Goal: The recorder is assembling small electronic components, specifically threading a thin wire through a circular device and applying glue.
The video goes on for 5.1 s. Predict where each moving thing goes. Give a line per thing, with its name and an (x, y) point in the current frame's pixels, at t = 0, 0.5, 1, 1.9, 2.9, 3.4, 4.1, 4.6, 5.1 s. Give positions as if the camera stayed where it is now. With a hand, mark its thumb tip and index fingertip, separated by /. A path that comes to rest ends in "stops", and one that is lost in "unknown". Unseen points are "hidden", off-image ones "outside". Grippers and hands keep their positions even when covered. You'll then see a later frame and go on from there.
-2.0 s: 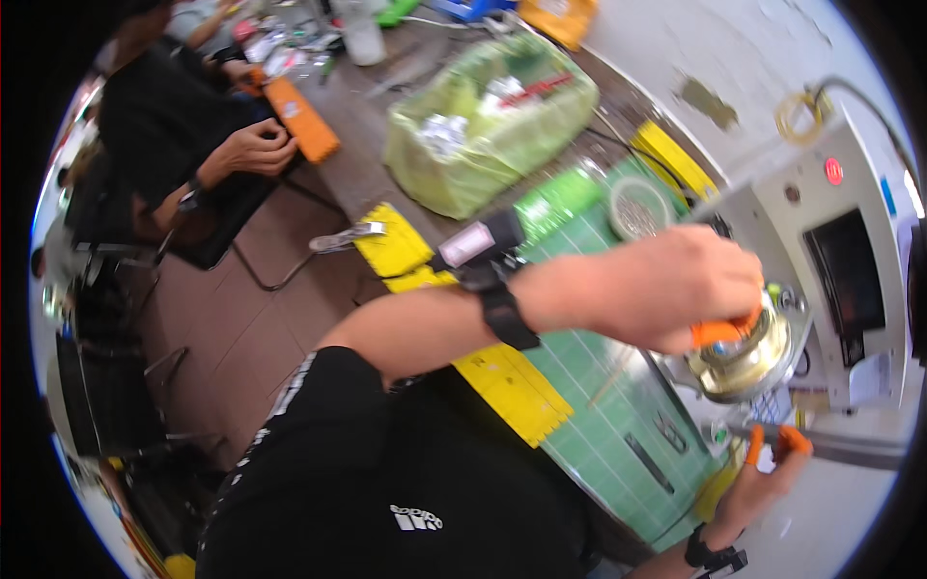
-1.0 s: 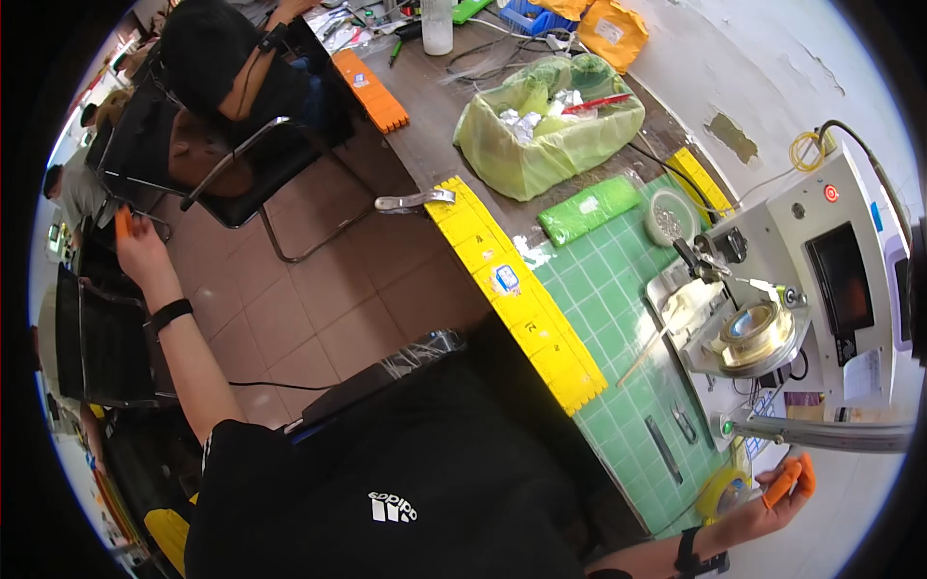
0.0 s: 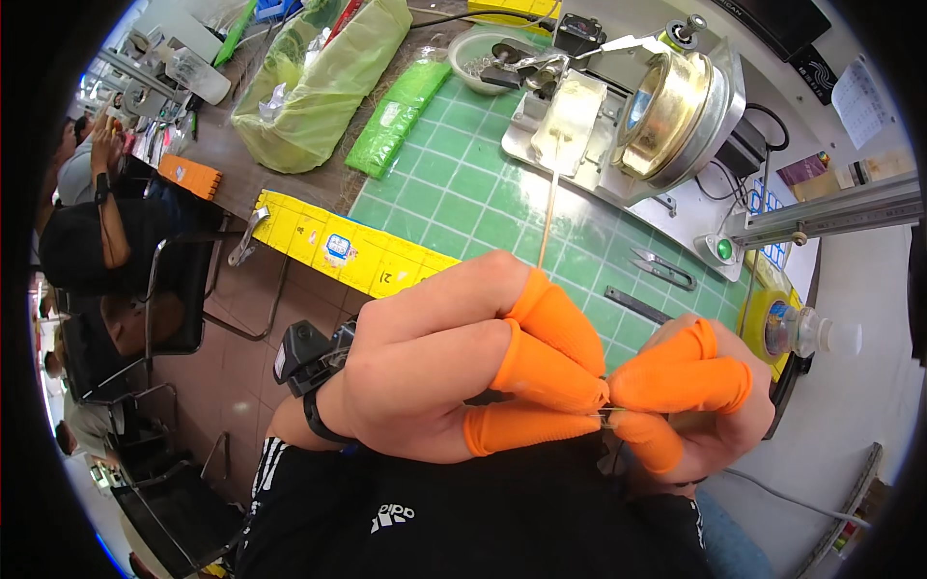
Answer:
small metal fishing hook with thin line: (610, 410) (590, 393) (591, 383) (600, 395) (591, 417) (596, 415) hidden hidden hidden
left hand: (585, 418)/(576, 396) (500, 395)/(442, 346) (349, 135)/(350, 123) (244, 248)/(290, 133) (538, 434)/(542, 378) (558, 439)/(553, 375) (496, 354)/(497, 308) (255, 283)/(251, 257) (121, 369)/(107, 358)
right hand: (588, 410)/(626, 381) (583, 392)/(616, 362) (589, 388)/(625, 360) (592, 400)/(626, 377) (557, 479)/(619, 371) (561, 436)/(616, 373) (522, 355)/(522, 343) (401, 357)/(388, 308) (436, 323)/(403, 244)

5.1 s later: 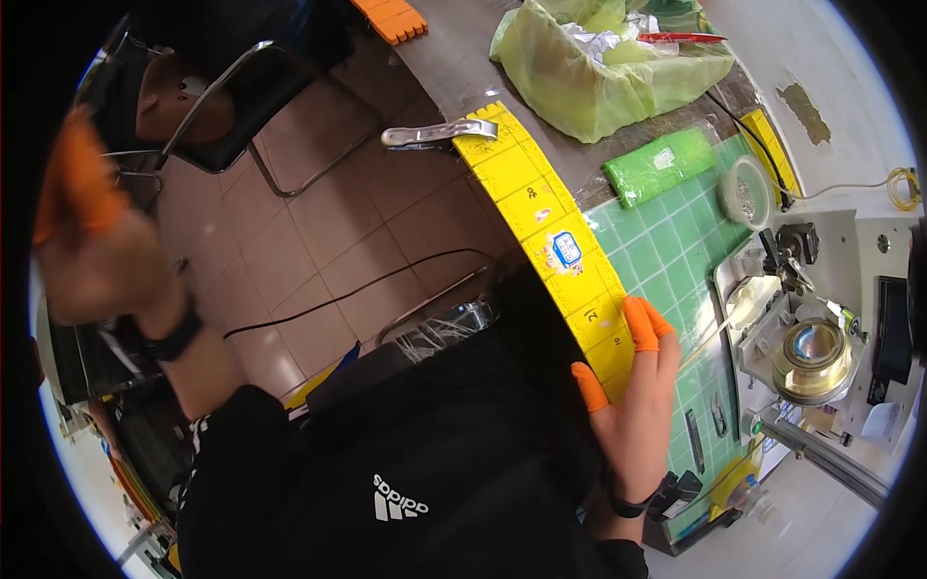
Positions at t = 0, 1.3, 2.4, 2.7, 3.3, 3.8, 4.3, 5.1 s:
left hand: (142, 188)/(127, 156) (415, 194)/(432, 157) (763, 566)/(772, 548) outside/(774, 555) (775, 250)/(768, 142) (760, 257)/(776, 186) (759, 186)/(782, 185) (744, 183)/(749, 179)
right hand: (586, 368)/(630, 301) (575, 367)/(627, 306) (693, 444)/(730, 410) (690, 440)/(726, 406) (679, 411)/(702, 385) (671, 402)/(691, 368) (712, 447)/(722, 423) (696, 415)/(709, 395)

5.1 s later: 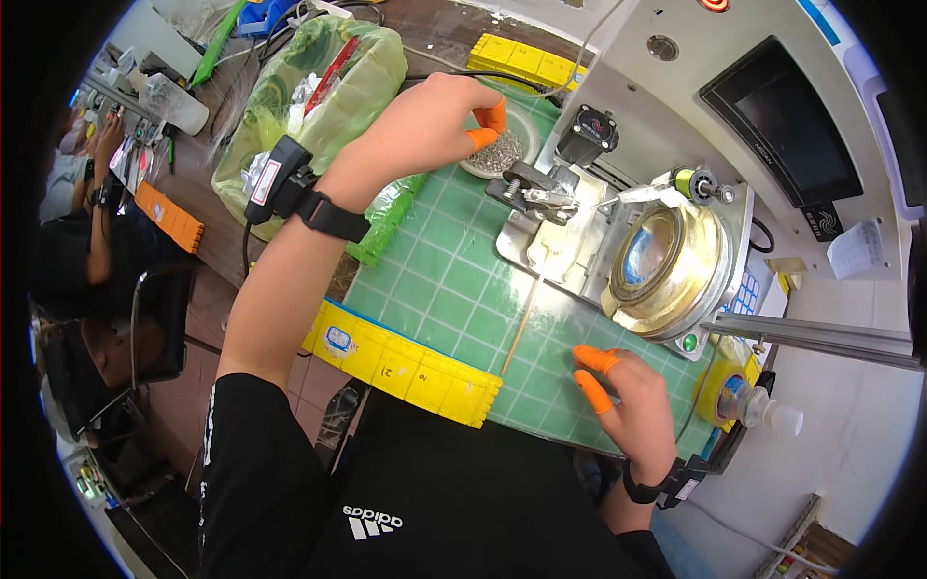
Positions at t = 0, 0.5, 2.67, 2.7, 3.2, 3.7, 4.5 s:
left hand: (486, 131)/(489, 123) (488, 126)/(506, 106) (546, 197)/(559, 187) (547, 196)/(561, 187) (551, 194)/(569, 175) (531, 211)/(555, 188) (521, 232)/(544, 210)
right hand: (581, 382)/(586, 356) (575, 377)/(579, 352) (589, 260)/(580, 221) (591, 255)/(584, 217) (580, 225)/(585, 207) (569, 215)/(588, 209) (575, 217)/(592, 206)

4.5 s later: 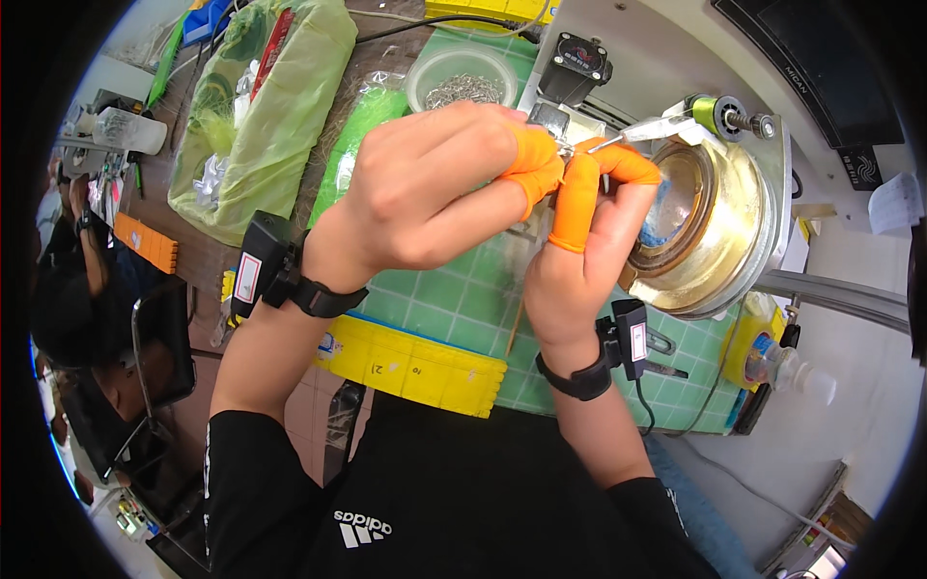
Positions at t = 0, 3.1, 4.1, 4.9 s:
left hand: (503, 196)/(527, 166) (418, 394)/(432, 369) (439, 392)/(440, 361) (475, 374)/(522, 333)

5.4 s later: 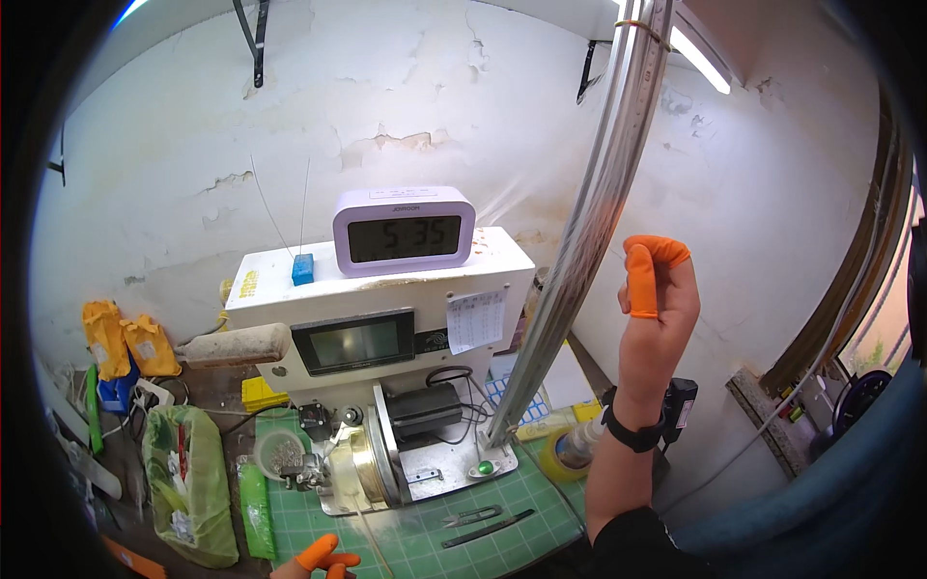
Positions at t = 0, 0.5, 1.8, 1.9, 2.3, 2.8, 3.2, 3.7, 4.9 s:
right hand: (631, 255)/(632, 249) (619, 248)/(625, 237) (651, 252)/(649, 239) (653, 260)/(651, 246) (620, 387)/(625, 375) (463, 507)/(465, 501) outside/(417, 571) (451, 570)/(439, 547) (435, 453)/(443, 439)

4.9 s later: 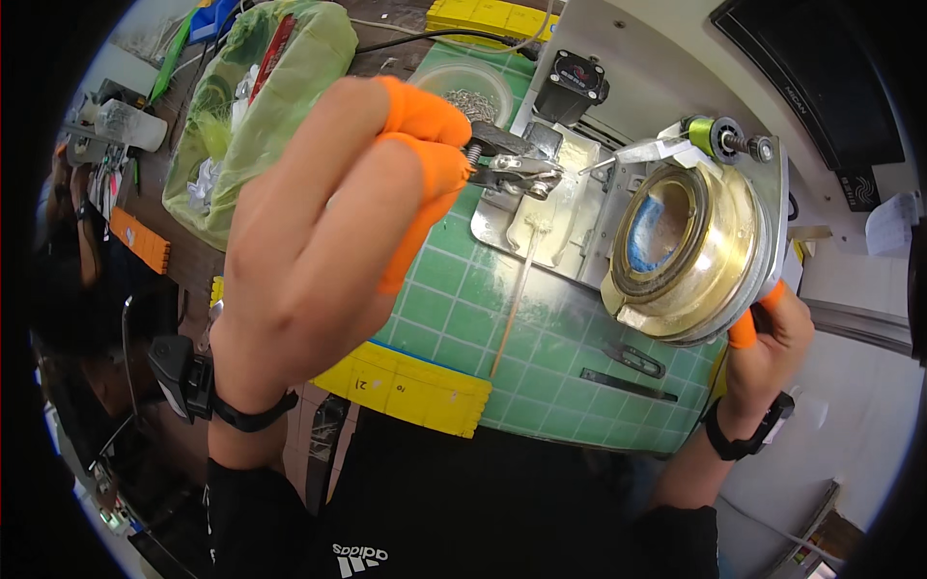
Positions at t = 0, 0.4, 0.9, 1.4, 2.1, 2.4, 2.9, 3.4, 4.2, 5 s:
left hand: (424, 170)/(443, 158) (405, 157)/(434, 121) (430, 192)/(443, 165) (408, 148)/(426, 102) (577, 292)/(619, 239) (503, 242)/(525, 216) (417, 149)/(454, 109) (421, 141)/(447, 107) (382, 149)/(406, 124) (445, 167)/(455, 142)
right hand: (714, 286)/(728, 273) (718, 287)/(734, 272) (708, 294)/(723, 282) (782, 340)/(796, 330) (774, 333)/(783, 319) (770, 323)/(779, 307) (770, 319)/(775, 302) (770, 317)/(777, 300) (774, 337)/(786, 326) (741, 343)/(748, 329)

